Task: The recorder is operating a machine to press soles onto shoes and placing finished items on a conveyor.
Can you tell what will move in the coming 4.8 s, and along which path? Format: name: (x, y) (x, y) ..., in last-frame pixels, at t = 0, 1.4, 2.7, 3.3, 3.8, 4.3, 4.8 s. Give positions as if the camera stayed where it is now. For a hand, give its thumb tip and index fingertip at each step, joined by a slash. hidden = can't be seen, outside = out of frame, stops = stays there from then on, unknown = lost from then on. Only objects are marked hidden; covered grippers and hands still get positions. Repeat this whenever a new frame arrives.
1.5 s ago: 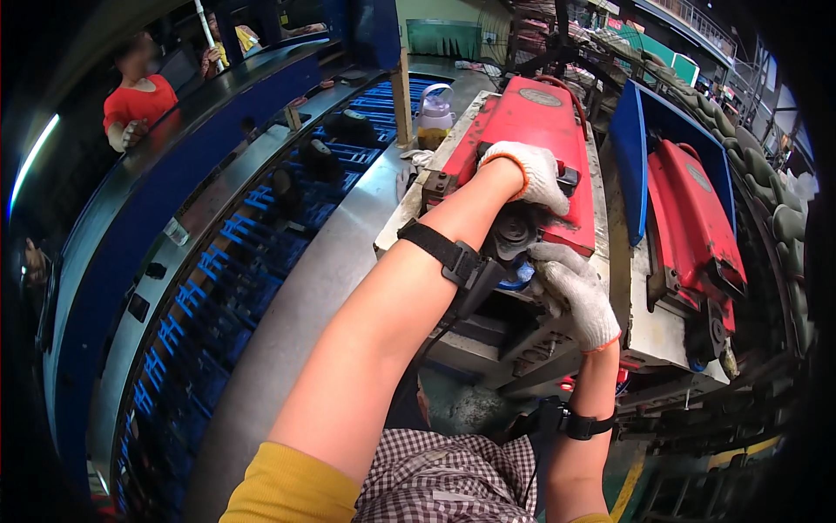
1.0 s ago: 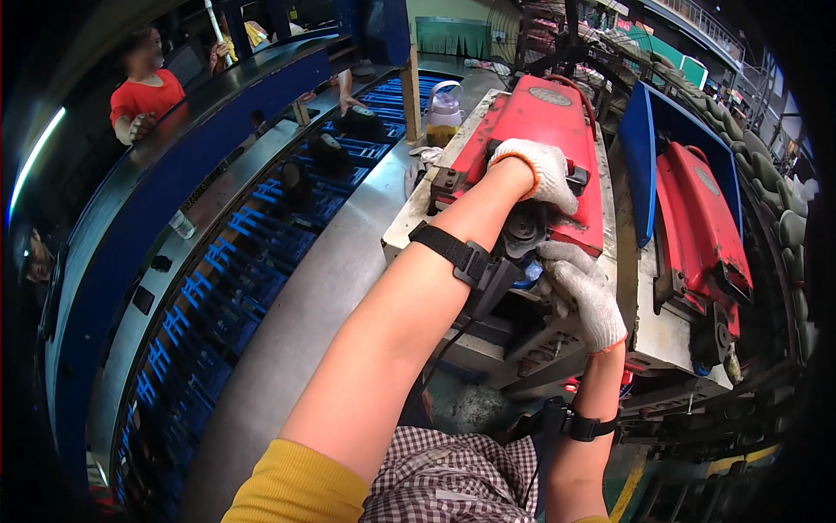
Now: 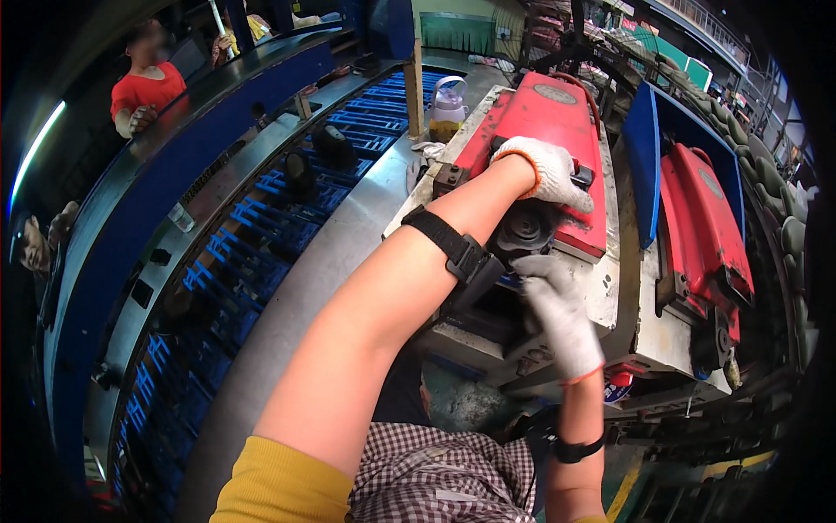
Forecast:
red press lid with black handle: (542, 137) (571, 51) (571, 51) (571, 51) (571, 51) (571, 51) (585, 64)
metal latch with tape-wrapped lever: (525, 255) (504, 246) stops
black shoe on green last: hidden (566, 150) (280, 202) stops
black shoe on green last: hidden hidden (192, 294) (212, 300) (385, 228) (545, 160) (544, 150)
left hand: (590, 212)/(557, 183) (421, 146)/(431, 133) (253, 210)/(235, 218) (184, 296)/(193, 288) (329, 234)/(379, 205) (494, 68)/(446, 18) outside
right hand: (529, 283)/(517, 270) (583, 111)/(568, 110) (600, 284)/(607, 264) (588, 282)/(592, 261) (447, 256)/(462, 185) (560, 126)/(555, 123) (522, 142)/(545, 139)

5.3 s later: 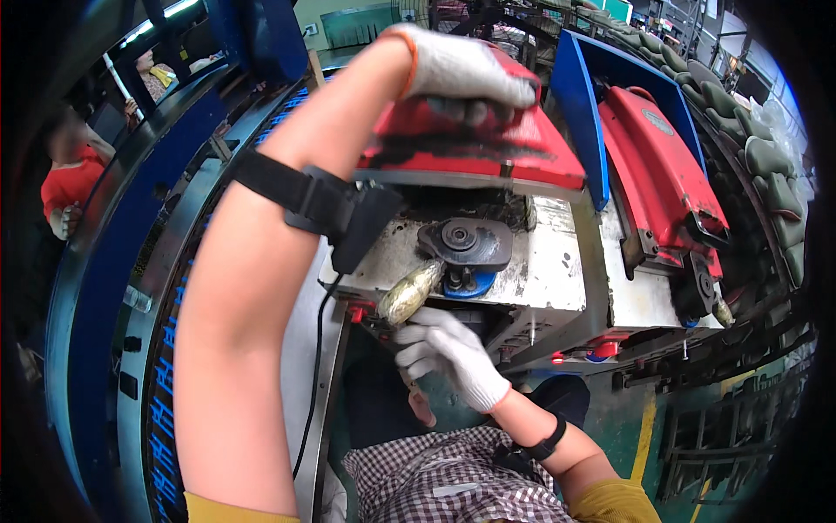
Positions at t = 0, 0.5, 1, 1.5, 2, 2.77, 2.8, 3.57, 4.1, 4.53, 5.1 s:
red press lid with black handle: (660, 170) (660, 170) (660, 170) (660, 170) (656, 168) (662, 167) (663, 161) (725, 100) (673, 90) stops
metal latch with tape-wrapped lever: (431, 271) (457, 277) (487, 260) stops
metal latch with tape-wrapped lever: (713, 298) (713, 298) (706, 285) (698, 295) (697, 297) (697, 309) stops
black shoe on green last: hidden hidden hidden hidden hidden hidden hidden (674, 198) (574, 290) (455, 378) (424, 388)
left hand: (532, 105)/(498, 119) (513, 192)/(483, 188) (513, 172)/(489, 151) (652, 275)/(657, 230) (684, 258)/(704, 226) (707, 214)/(725, 187) (705, 213)/(724, 184) (728, 77)/(722, 38) (507, 201)/(493, 160) (435, 405)/(398, 311) (398, 411)/(352, 329)
right hand: (433, 330)/(414, 313) (480, 292)/(435, 287) (710, 280)/(713, 265) (716, 279)/(711, 282) (715, 282)/(712, 287) (708, 294)/(714, 273) (707, 285)/(712, 263) (703, 180)/(690, 196) (659, 345)/(616, 303) (530, 391)/(489, 367) (450, 412)/(437, 390)

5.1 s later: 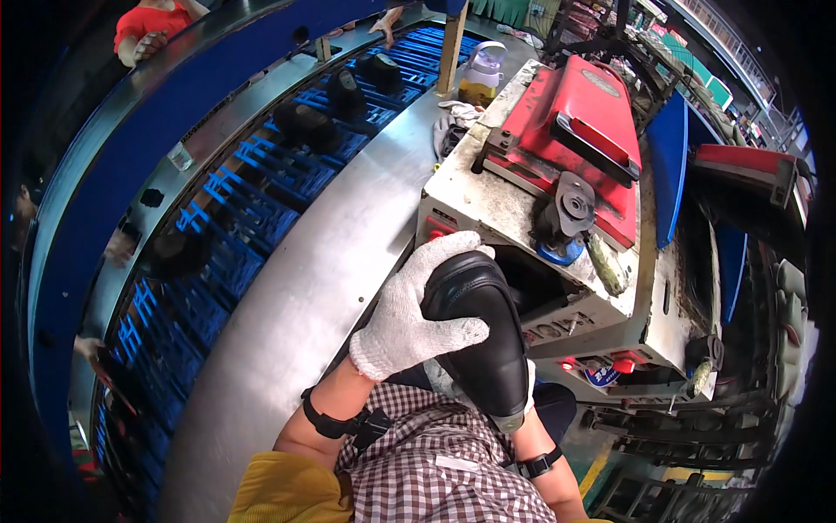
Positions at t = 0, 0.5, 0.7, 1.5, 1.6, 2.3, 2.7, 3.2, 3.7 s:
red press lid with black handle: (751, 190) (751, 190) (751, 190) (751, 190) (751, 190) (751, 190) (751, 190) (751, 190) (768, 214)
black shoe on green last: (478, 333) (415, 275) (364, 242) (251, 143) (272, 151) stops
black shoe on green last: (176, 255) (176, 255) (176, 255) (176, 255) (176, 255) (180, 266) (330, 244) (707, 323) (700, 251)
left hand: (484, 337)/(470, 240) (400, 294)/(376, 244) (343, 256)/(363, 241) (269, 154)/(239, 156) (228, 172)/(193, 182) (172, 279)/(182, 264) (273, 327)/(310, 259) (722, 310)/(686, 168) unknown
right hand: (484, 368)/(468, 346) (495, 314)/(450, 300) (437, 288)/(415, 262) (519, 313)/(508, 304) (526, 319)/(519, 309) (520, 327)/(511, 315) (420, 364)/(418, 277) (736, 364)/(719, 308) (704, 247)/(716, 241)

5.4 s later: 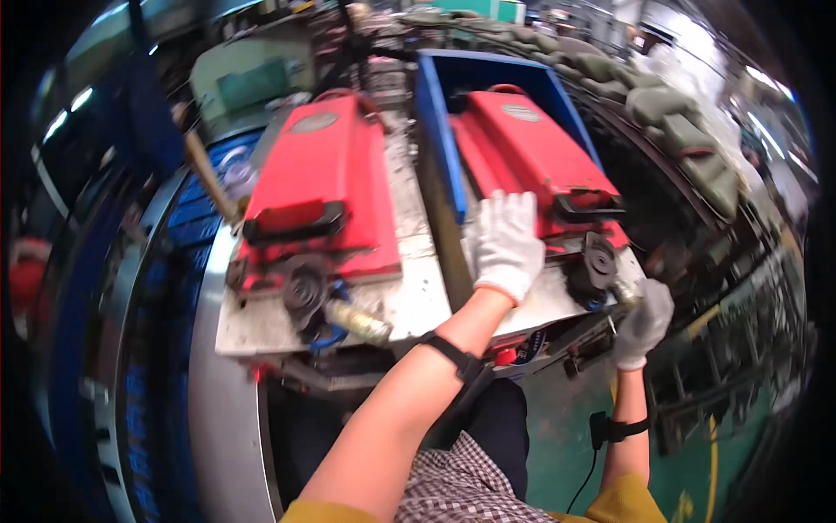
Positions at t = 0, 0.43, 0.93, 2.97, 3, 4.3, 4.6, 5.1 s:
red press lid with black handle: (313, 190) (313, 190) (312, 190) (319, 177) (319, 177) (324, 173) stops
metal latch with tape-wrapped lever: (333, 307) (333, 307) hidden (328, 293) stops
left hand: (526, 232)/(522, 193) (475, 227)/(467, 191) (349, 224)/(348, 207) (363, 238)/(340, 242) stops
right hand: (638, 298)/(644, 284) (597, 259)/(600, 235) (357, 300)/(337, 251) (339, 308)/(337, 264) stops

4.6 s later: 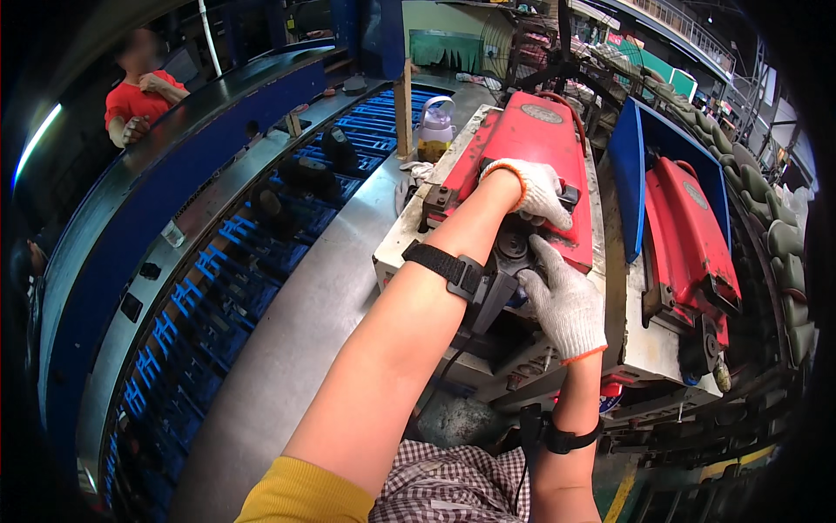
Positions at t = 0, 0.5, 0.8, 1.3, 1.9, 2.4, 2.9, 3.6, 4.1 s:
red press lid with black handle: (532, 158) (532, 158) (532, 158) (533, 165) (543, 148) (569, 75) stops
metal latch with tape-wrapped lever: (525, 258) (526, 258) (526, 258) (502, 281) (484, 272) stops
black shoe on green last: hidden hidden hidden hidden hidden (536, 180) (452, 170) (295, 261) (250, 232)
left hand: (566, 228)/(542, 221) (564, 229)/(540, 220) (564, 229)/(539, 221) (567, 230)/(540, 214) (562, 133)/(568, 110) (547, 121)/(539, 53) (388, 176)/(416, 172) (271, 232)/(279, 231) (253, 240)/(229, 241)
right hand: (525, 276)/(538, 240) (524, 275)/(538, 238) (525, 275)/(537, 239) (503, 296)/(500, 272) (514, 282)/(507, 257) (499, 197)/(506, 161) (497, 172)/(486, 133) (487, 247)/(486, 194) (577, 286)/(571, 256)

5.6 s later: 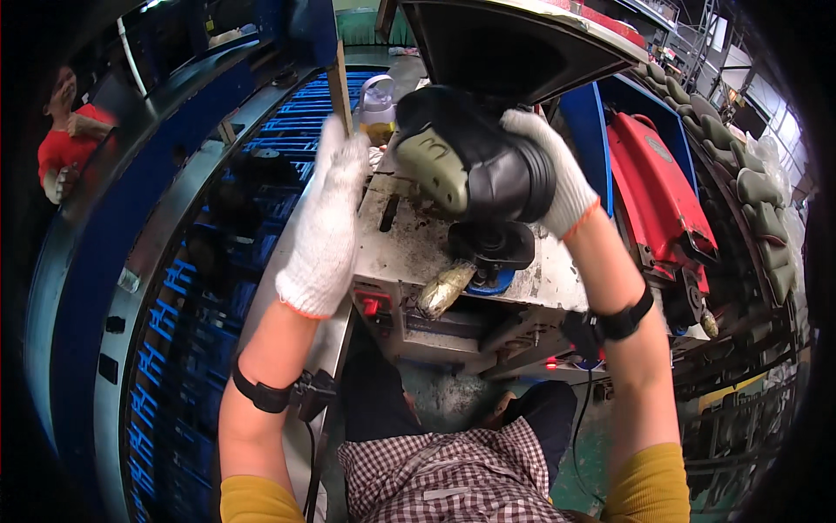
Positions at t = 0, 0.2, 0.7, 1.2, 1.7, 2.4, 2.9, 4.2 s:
red press lid with black handle: (522, 46) (522, 46) (522, 36) (511, 99) (498, 138) (582, 158) stops
red press lid with black handle: (660, 196) (660, 196) (660, 196) (660, 196) (660, 196) (660, 196) (674, 200) (744, 163)
metal latch with tape-wrapped lever: (464, 271) (464, 271) (464, 271) (469, 268) (490, 269) (629, 285) stops
black shoe on green last: (470, 157) (490, 147) (489, 143) (499, 170) hidden hidden hidden hidden
left hand: (339, 145)/(335, 126) (396, 74)/(338, 33) outside (589, 75)/(545, 84) (539, 191)/(512, 187) (600, 193)/(592, 157) (663, 275)/(681, 248) (667, 166)/(626, 123)
right hand: (506, 113)/(464, 126) (489, 104)/(485, 105) (463, 140)/(490, 124) (469, 311)/(460, 290) (461, 285)/(421, 276) (713, 306)/(713, 302) (686, 340)/(689, 323) (726, 325)/(694, 298)

